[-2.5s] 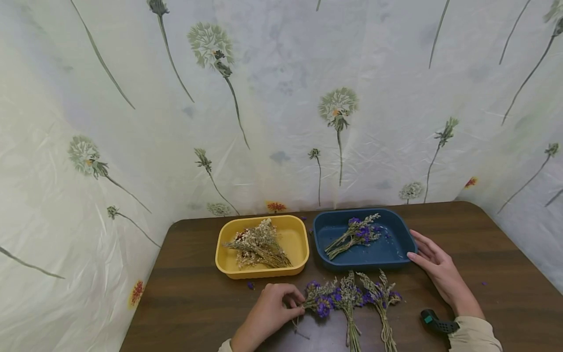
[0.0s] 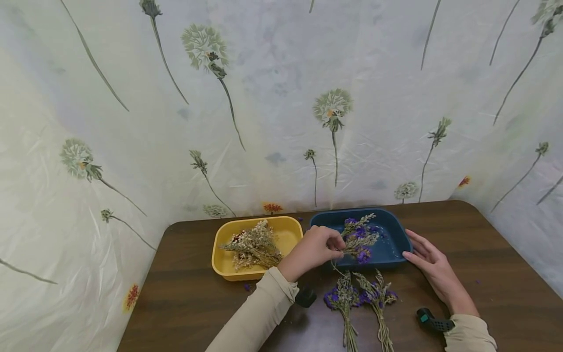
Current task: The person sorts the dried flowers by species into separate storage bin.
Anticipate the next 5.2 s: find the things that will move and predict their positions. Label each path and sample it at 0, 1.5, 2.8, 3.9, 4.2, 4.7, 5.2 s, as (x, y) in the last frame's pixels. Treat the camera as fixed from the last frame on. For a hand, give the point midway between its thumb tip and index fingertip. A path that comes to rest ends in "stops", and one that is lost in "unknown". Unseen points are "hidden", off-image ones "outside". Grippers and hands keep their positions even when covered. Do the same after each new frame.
purple dried flower bunch: (355, 247) (366, 247) stops
left hand: (353, 250) (367, 245) (361, 241) (354, 259) (353, 276) (354, 315) (352, 318)

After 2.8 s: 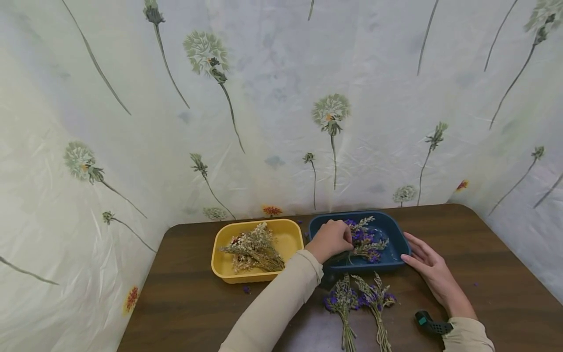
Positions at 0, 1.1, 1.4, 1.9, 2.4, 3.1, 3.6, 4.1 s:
purple dried flower bunch: (344, 309) (344, 309) (344, 309) (344, 309) (344, 311) (334, 304) stops
left hand: (360, 244) (353, 261) (351, 278) (352, 317) (351, 320) (332, 308) (335, 305) (329, 304)

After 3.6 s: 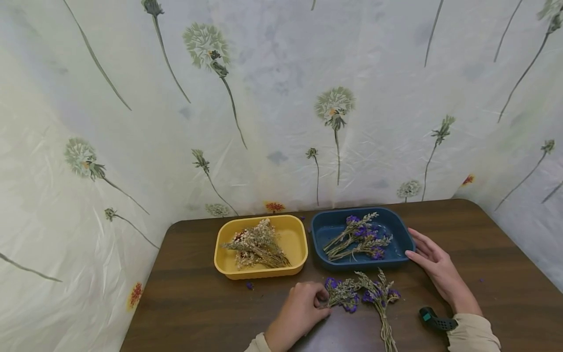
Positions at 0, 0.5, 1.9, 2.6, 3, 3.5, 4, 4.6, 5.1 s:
purple dried flower bunch: (336, 298) (335, 298) (329, 289) (328, 285) (330, 282) (340, 266) (349, 251) (358, 240) (363, 239)
left hand: (339, 301) (333, 301) (325, 292) (325, 288) (326, 285) (336, 269) (343, 253) (354, 241) (362, 237)

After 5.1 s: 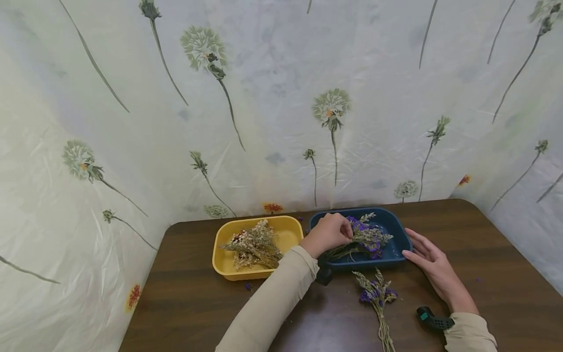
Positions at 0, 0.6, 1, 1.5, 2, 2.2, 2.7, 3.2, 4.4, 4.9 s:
left hand: (359, 237) (358, 241) (358, 242) (359, 240) (362, 244) (361, 248) (366, 265) (376, 298) (390, 318) (394, 319)

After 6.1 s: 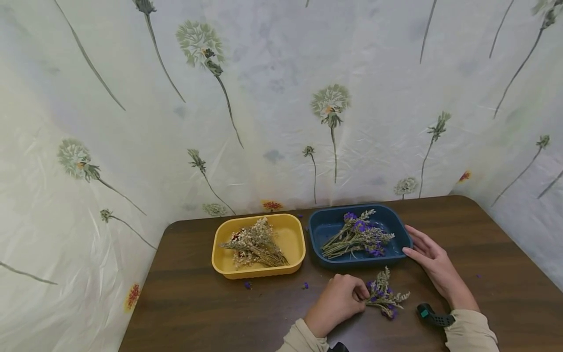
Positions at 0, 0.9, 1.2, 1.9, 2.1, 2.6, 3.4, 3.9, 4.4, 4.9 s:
purple dried flower bunch: (375, 301) (375, 300) (375, 298) (375, 292) (372, 287) (371, 279) (356, 246) (348, 231) (351, 222) (354, 222)
left hand: (374, 298) (373, 298) (373, 297) (372, 290) (370, 287) (370, 278) (355, 247) (346, 234) (349, 225) (354, 222)

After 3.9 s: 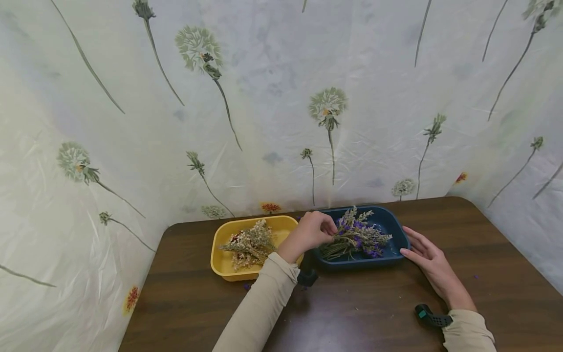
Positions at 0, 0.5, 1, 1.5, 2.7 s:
left hand: (344, 235) (348, 226) (352, 223) (353, 229) (349, 232)

